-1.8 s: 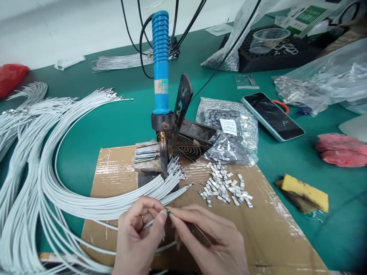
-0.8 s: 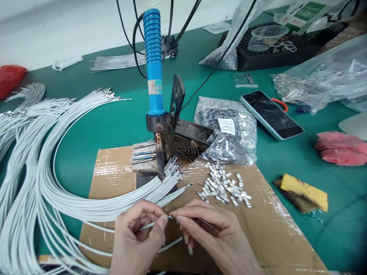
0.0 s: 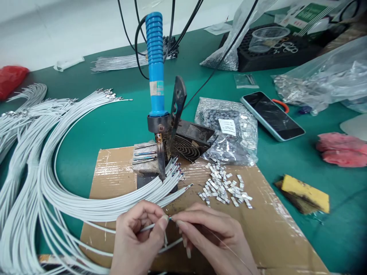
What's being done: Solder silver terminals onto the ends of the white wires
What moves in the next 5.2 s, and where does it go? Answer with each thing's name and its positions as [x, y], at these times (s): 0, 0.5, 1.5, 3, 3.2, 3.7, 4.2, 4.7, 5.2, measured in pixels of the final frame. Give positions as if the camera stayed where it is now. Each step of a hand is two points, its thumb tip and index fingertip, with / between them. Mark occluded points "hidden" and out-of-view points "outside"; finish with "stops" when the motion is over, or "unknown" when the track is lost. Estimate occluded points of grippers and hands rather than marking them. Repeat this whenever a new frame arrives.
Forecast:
white wire: [147, 228] [147, 227] [148, 227] [151, 228] [151, 228] [152, 224] [149, 211] [147, 200] [146, 197]
thin solder wire: [219, 239] [218, 238] [218, 236] [217, 229] [217, 229] [216, 231] [196, 215] [196, 215] [195, 210]
silver terminal: [171, 218] [172, 219] [172, 217] [175, 218] [175, 220] [176, 215] [171, 200] [167, 187] [166, 184]
left hand: [174, 220]/[166, 223] [175, 217]/[165, 223] [176, 215]/[165, 224] [175, 218]/[168, 224] [172, 216]/[168, 225] [177, 219]/[169, 222] [169, 201]/[164, 207] [163, 189]/[160, 196] [161, 185]/[159, 193]
right hand: [175, 221]/[168, 221] [174, 219]/[169, 221] [173, 217]/[171, 221] [176, 212]/[175, 221] [176, 214]/[172, 221] [181, 208]/[171, 210] [199, 204]/[202, 227] [180, 195]/[182, 208] [178, 191]/[180, 202]

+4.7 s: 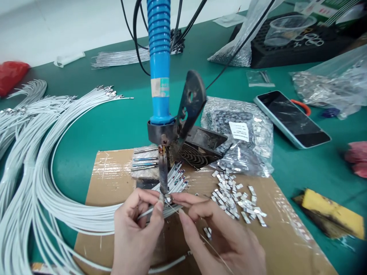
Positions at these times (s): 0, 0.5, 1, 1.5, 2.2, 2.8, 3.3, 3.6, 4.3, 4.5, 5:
white wire: [145, 214] [144, 210] [143, 206] stops
left hand: [164, 201]/[160, 210] [161, 197]/[158, 206] [164, 195]/[160, 202] [163, 195]/[157, 202] [158, 194]/[156, 203] [157, 194]/[156, 203] [161, 197]/[158, 203] stops
right hand: [183, 211]/[185, 228] [181, 206]/[183, 221] [180, 203]/[182, 219] [181, 203]/[185, 220] [179, 203]/[183, 219] [179, 203]/[183, 220] [177, 203]/[181, 218] [178, 204]/[182, 218] [177, 204]/[181, 217] stops

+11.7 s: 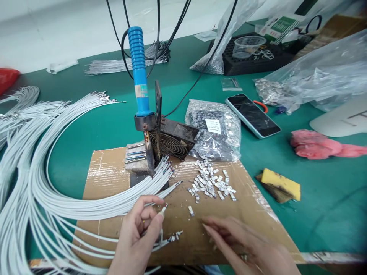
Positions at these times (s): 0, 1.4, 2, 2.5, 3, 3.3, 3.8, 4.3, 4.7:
white wire: [146, 229] [146, 231] [147, 231] [147, 232] [148, 229] [153, 233] [154, 236] [148, 233] [150, 233]
thin solder wire: [236, 254] [210, 234] [211, 234] [210, 235] [209, 237] [215, 233] [219, 242] [202, 245] [205, 229]
silver terminal: [202, 223] [166, 220] [169, 224] [168, 222] [170, 221] [173, 227] [175, 227] [168, 217] [169, 218]
left hand: [168, 207]/[164, 206] [165, 216]/[160, 232] [168, 222]/[164, 236] [168, 218]/[162, 234] [166, 220]/[164, 232] [165, 226]/[170, 238] [163, 227]/[173, 235] [170, 213]/[165, 222] [174, 218]/[165, 226]
right hand: [204, 223]/[199, 219] [165, 218]/[162, 225] [167, 222]/[164, 231] [169, 222]/[165, 230] [170, 219]/[162, 220] [168, 226]/[169, 234] [176, 225]/[173, 240] [170, 222]/[159, 219] [169, 218]/[165, 226]

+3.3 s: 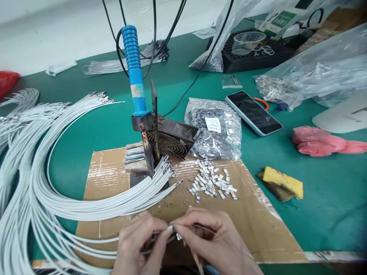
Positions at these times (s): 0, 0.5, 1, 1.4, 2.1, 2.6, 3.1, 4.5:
white wire: [154, 233] [154, 236] [148, 233] [150, 234] [147, 230] [146, 229] [149, 229] [142, 204]
thin solder wire: [215, 233] [220, 242] [202, 245] [205, 229] [206, 231] [212, 230] [207, 225] [186, 203]
silver terminal: [174, 227] [175, 227] [168, 217] [169, 219] [168, 217] [168, 216] [172, 218] [161, 192]
left hand: [166, 226]/[171, 239] [164, 227]/[173, 235] [170, 214]/[166, 222] [174, 219]/[165, 226] [175, 214]/[161, 222] [173, 214]/[161, 222] [171, 220]/[163, 227] [159, 194]/[155, 201]
right hand: [168, 226]/[170, 234] [176, 225]/[173, 240] [170, 222]/[159, 220] [169, 219]/[165, 226] [172, 221]/[167, 224] [178, 216]/[173, 220] [172, 214]/[168, 214] [187, 196]/[191, 216]

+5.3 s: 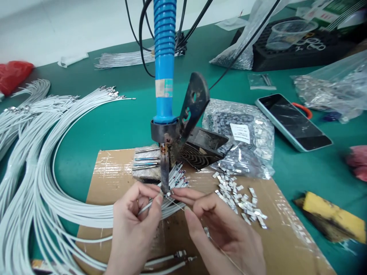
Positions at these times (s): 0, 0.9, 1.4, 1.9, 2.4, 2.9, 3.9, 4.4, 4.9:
right hand: [186, 207]/[191, 225] [185, 205]/[191, 224] [183, 206]/[190, 223] [185, 205]/[189, 225] [184, 203]/[188, 224] [184, 203]/[188, 224] [183, 202]/[186, 222] stops

